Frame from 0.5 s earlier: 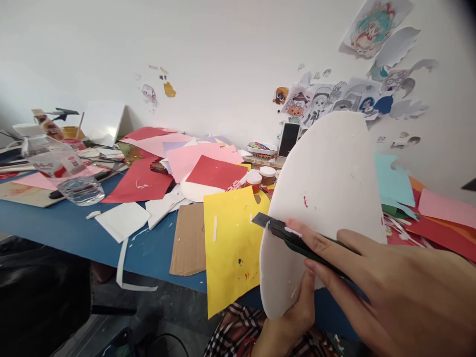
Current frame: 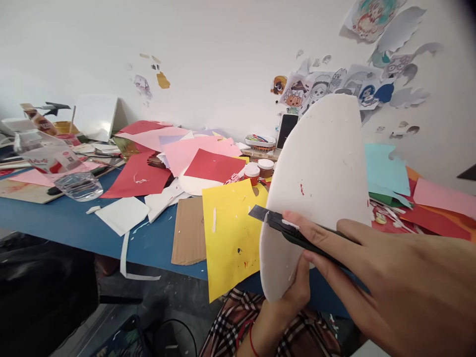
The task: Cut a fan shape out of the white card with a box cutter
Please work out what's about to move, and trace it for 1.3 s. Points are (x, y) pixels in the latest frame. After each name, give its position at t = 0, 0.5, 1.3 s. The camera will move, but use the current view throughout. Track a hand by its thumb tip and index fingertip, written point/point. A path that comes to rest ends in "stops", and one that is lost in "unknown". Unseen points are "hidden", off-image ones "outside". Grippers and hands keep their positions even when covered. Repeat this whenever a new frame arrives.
white fan-shaped card: (356, 187) (448, 172) hidden
right hand: (331, 261)/(292, 214) outside unknown

